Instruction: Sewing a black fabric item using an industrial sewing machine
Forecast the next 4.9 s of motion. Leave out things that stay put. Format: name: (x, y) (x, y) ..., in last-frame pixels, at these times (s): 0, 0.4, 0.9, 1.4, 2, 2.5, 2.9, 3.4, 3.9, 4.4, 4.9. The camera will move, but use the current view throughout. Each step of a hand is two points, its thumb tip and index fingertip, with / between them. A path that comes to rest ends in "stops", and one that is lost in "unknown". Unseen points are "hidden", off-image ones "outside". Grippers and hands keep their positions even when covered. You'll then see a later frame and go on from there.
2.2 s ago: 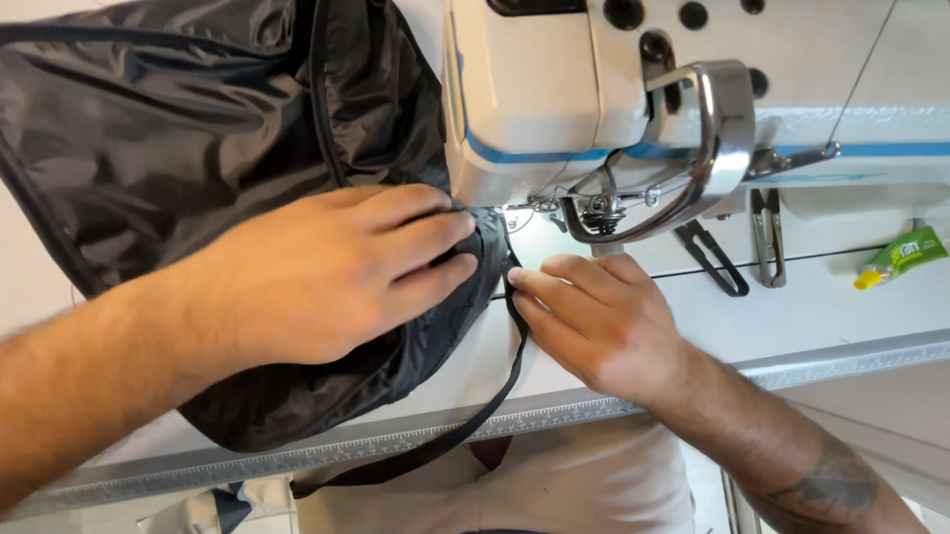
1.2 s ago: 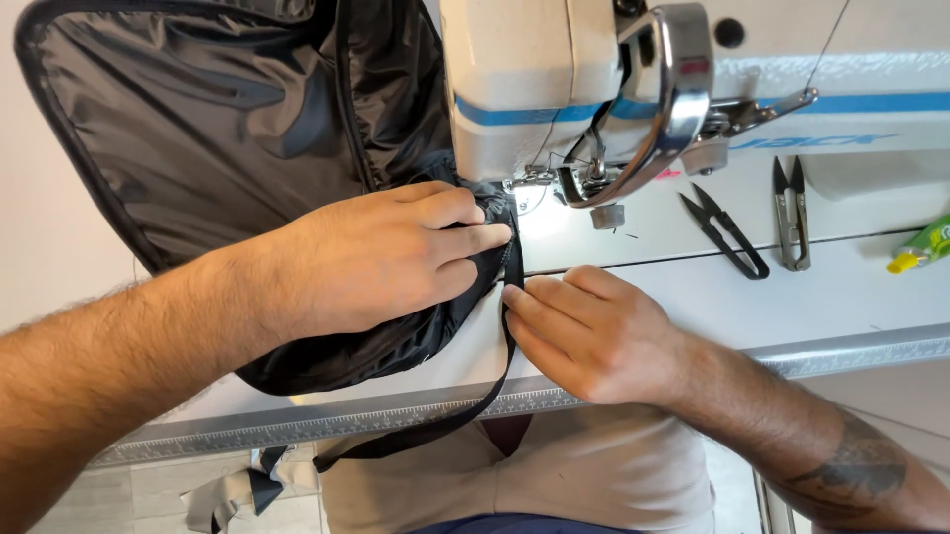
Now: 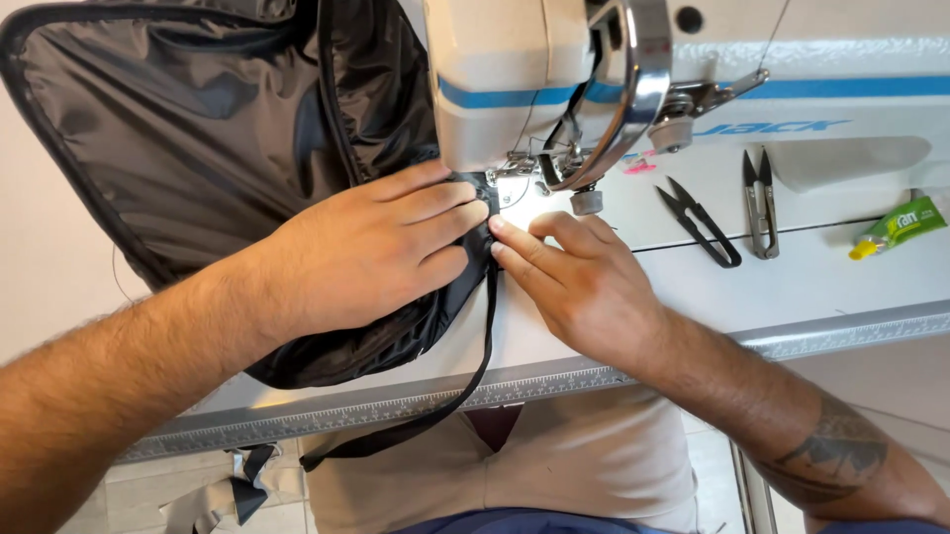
black nylon fabric bag: (264, 151) (257, 157) (244, 169) (246, 189) (232, 159) (261, 158) (252, 185) (258, 199) stops
black binding tape strip: (477, 380) (472, 377) (461, 363) (439, 381) (449, 367) (466, 367) (472, 368) stops
left hand: (449, 259)/(444, 252) (437, 257)/(440, 256) (431, 251)/(447, 239) (421, 268)/(431, 266) (398, 266)/(388, 271) (410, 292)/(457, 260) (433, 307)/(463, 262) (397, 322)/(470, 250) (408, 318)/(461, 265) (395, 303)/(457, 258) (409, 308)/(461, 262)
right hand: (524, 254)/(496, 243) (523, 257)/(495, 243) (533, 241)/(491, 222) (493, 261)/(482, 250) (490, 264)/(492, 260) (490, 286)/(492, 285) (494, 285)/(503, 288) (491, 300)/(502, 305) (489, 301)/(502, 308) (486, 313)/(488, 318) (525, 259)/(507, 253)

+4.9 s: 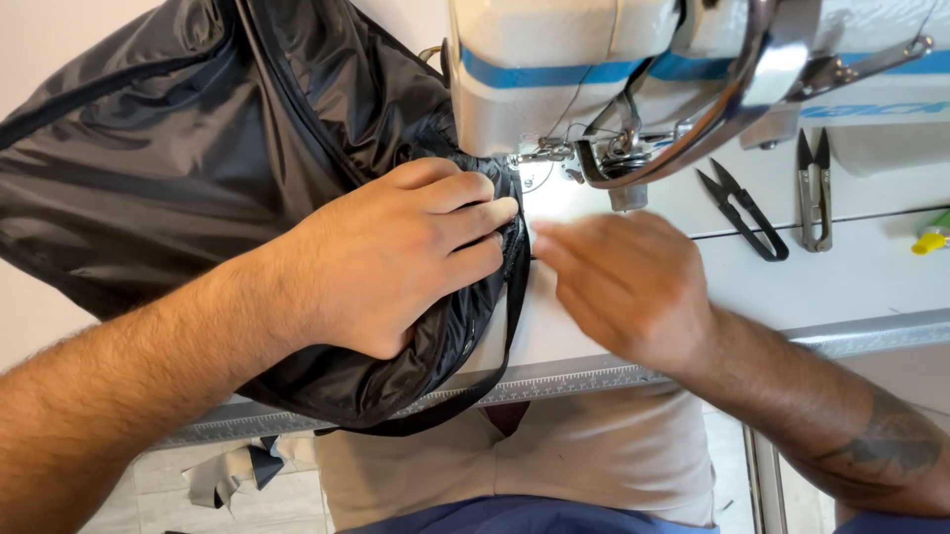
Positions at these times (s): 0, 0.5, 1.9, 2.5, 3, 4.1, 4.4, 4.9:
black nylon fabric bag: (260, 178) (255, 183) (242, 214) (263, 180) (258, 184) (264, 185) (259, 178) (264, 173)
black binding tape strip: (500, 371) (500, 372) (506, 343) (510, 358) (490, 397) stops
left hand: (426, 304)/(484, 255) (426, 308)/(485, 251) (445, 314)/(497, 227) (429, 313)/(494, 221) (414, 285)/(495, 222) (422, 284)/(499, 232) (438, 298)/(504, 226) (425, 304)/(501, 229)
right hand: (557, 255)/(537, 247) (559, 229)/(516, 214) (546, 231)/(524, 224) (531, 304)/(526, 300) (502, 372)/(494, 350) (496, 394)/(488, 369) (497, 399)/(491, 374) (561, 301)/(538, 267)

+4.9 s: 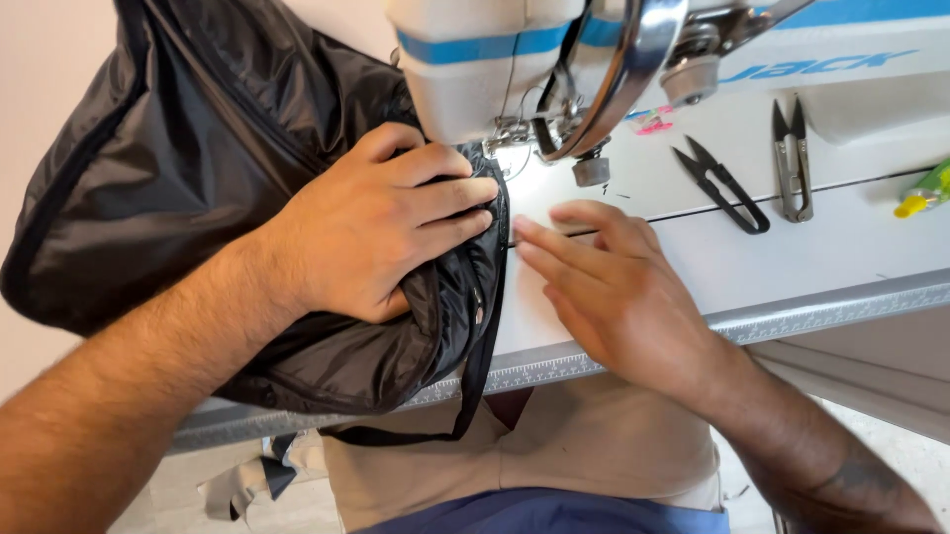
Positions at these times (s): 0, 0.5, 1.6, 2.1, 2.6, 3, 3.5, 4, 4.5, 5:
black nylon fabric bag: (245, 178) (243, 186) (248, 185) (245, 184) (246, 183) (239, 199) (233, 218) (241, 212) (242, 184) (238, 203)
black binding tape strip: (473, 386) (472, 373) (477, 367) (475, 372) (476, 372) (475, 373) (483, 363) (490, 358) (482, 338) (483, 353)
left hand: (413, 298)/(481, 219) (420, 300)/(464, 229) (422, 286)/(470, 214) (419, 292)/(468, 216) (423, 280)/(470, 213) (420, 279)/(469, 211) (431, 273)/(447, 212) (426, 261)/(455, 195) (438, 296)/(434, 280) (434, 266)/(460, 235)
right hand: (545, 286)/(519, 253) (538, 259)/(495, 246) (548, 237)/(504, 231) (539, 239)/(504, 228) (539, 232)/(498, 214) (530, 238)/(491, 216) (538, 231)/(488, 204) (540, 229)/(498, 204) (525, 246)/(524, 246) (503, 286)/(501, 276)

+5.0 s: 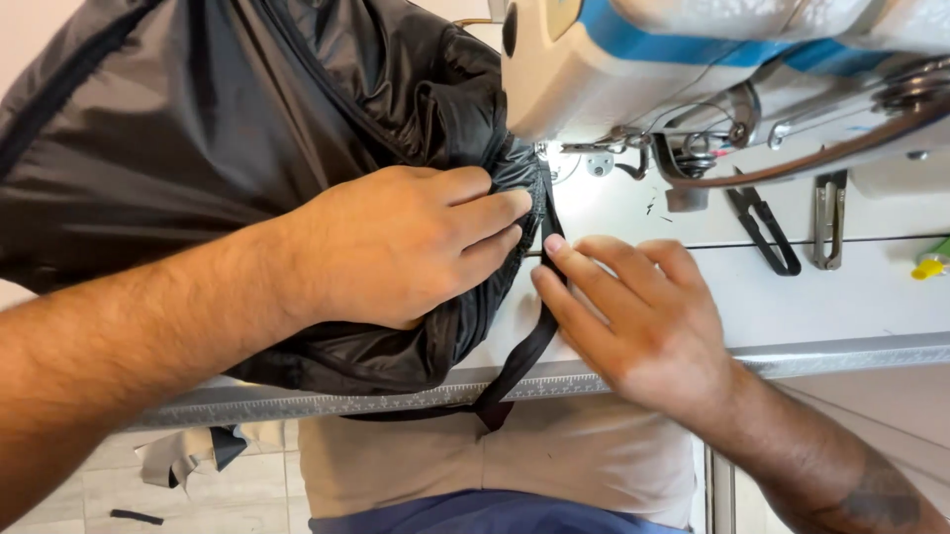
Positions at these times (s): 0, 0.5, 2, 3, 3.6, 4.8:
black nylon fabric bag: (267, 156) (289, 188) (295, 191) (317, 191) (299, 187) (251, 194)
black binding tape strip: (520, 360) (537, 424) (518, 387) (517, 369) (522, 380) (511, 343)
left hand: (473, 259)/(506, 230) (458, 280)/(487, 272) (479, 287)/(493, 278) (497, 266)/(477, 269) (485, 281)/(491, 271) (484, 236)/(475, 243)
right hand: (553, 292)/(548, 281) (558, 420)/(529, 391) (590, 253)/(561, 231) (584, 231)/(561, 231) (569, 212)/(574, 209) (574, 197)/(552, 187)

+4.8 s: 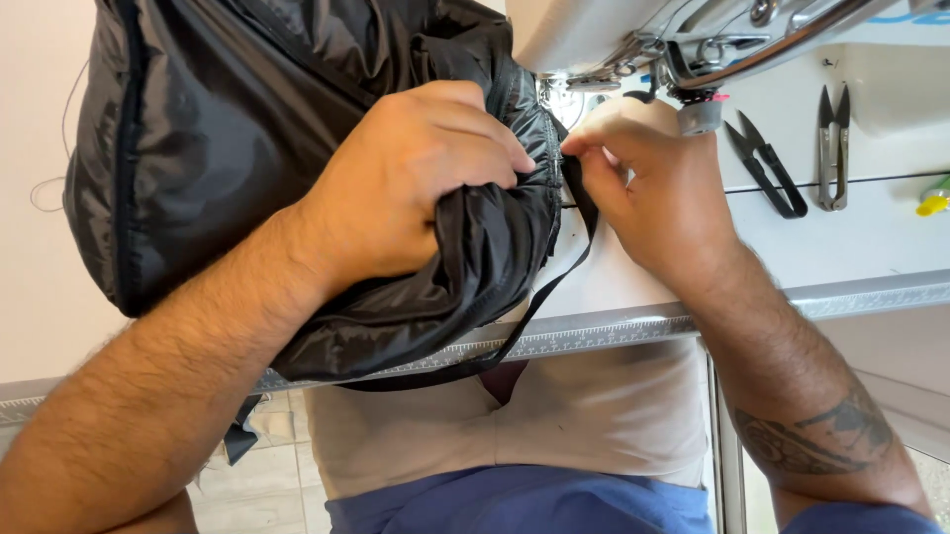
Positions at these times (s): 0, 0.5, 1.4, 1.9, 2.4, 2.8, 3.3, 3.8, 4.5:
black nylon fabric bag: (282, 148) (341, 120) (319, 132) (313, 136) (314, 142) (311, 143) (310, 147) (308, 149) (302, 148)
black binding tape strip: (534, 306) (521, 299) (542, 281) (551, 279) (541, 306) stops
left hand: (515, 184)/(504, 193) (533, 181)/(520, 182) (484, 209)/(505, 195) (486, 209)/(503, 199) (494, 202)/(482, 196) (489, 204)/(496, 191) (474, 201)/(478, 194) (460, 208)/(483, 191) (475, 205)/(488, 189)
right hand: (592, 154)/(569, 146) (573, 180)/(585, 180) (574, 157)/(603, 159) (568, 136)/(606, 161) (585, 134)/(604, 150) (564, 143)/(589, 137) (589, 126)/(613, 159) (595, 133)/(586, 134) (638, 154)/(582, 149)

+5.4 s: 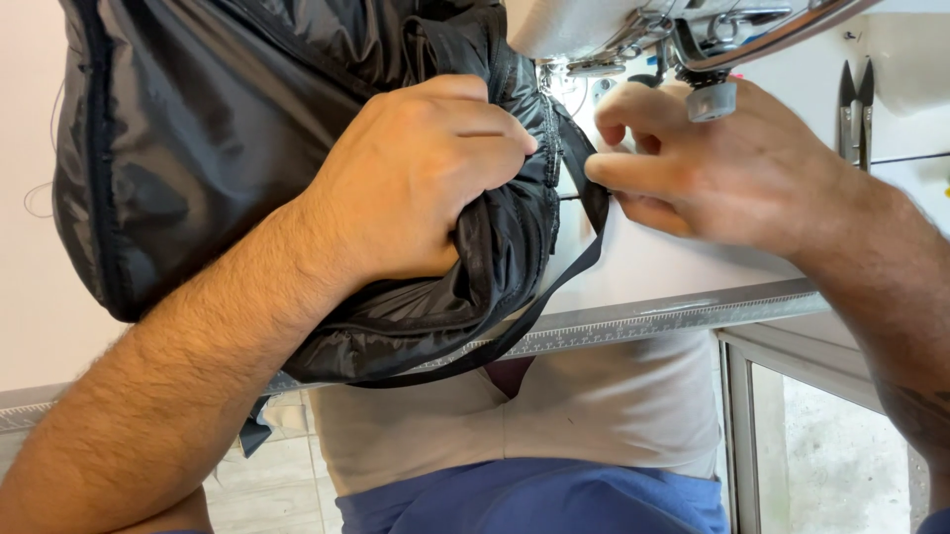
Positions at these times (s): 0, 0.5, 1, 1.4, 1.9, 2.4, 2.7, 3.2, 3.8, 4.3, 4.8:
black nylon fabric bag: (282, 141) (302, 133) (352, 111) (366, 104) (358, 105) (334, 136) (317, 131) (296, 152) (294, 153) (298, 147) (304, 147)
black binding tape strip: (545, 297) (554, 307) (563, 299) (568, 297) (573, 294) (569, 299) (559, 284) (555, 287) (556, 288) (550, 292) (557, 288)
left hand: (466, 203)/(482, 181) (510, 197)/(495, 187) (530, 174)/(496, 183) (539, 153)/(505, 165) (513, 200)/(509, 186) (516, 204)/(510, 213) (513, 210)/(507, 211) (510, 208)/(501, 216) stops
right hand: (627, 174)/(626, 174) (604, 225)/(596, 236) (609, 234)/(584, 209) (606, 247)/(592, 231) (605, 243)/(591, 227) (615, 180)/(609, 183) (569, 131)/(583, 135) (579, 119)/(587, 137) (576, 109)/(611, 149) (576, 107)/(618, 150) (584, 137)/(558, 123)

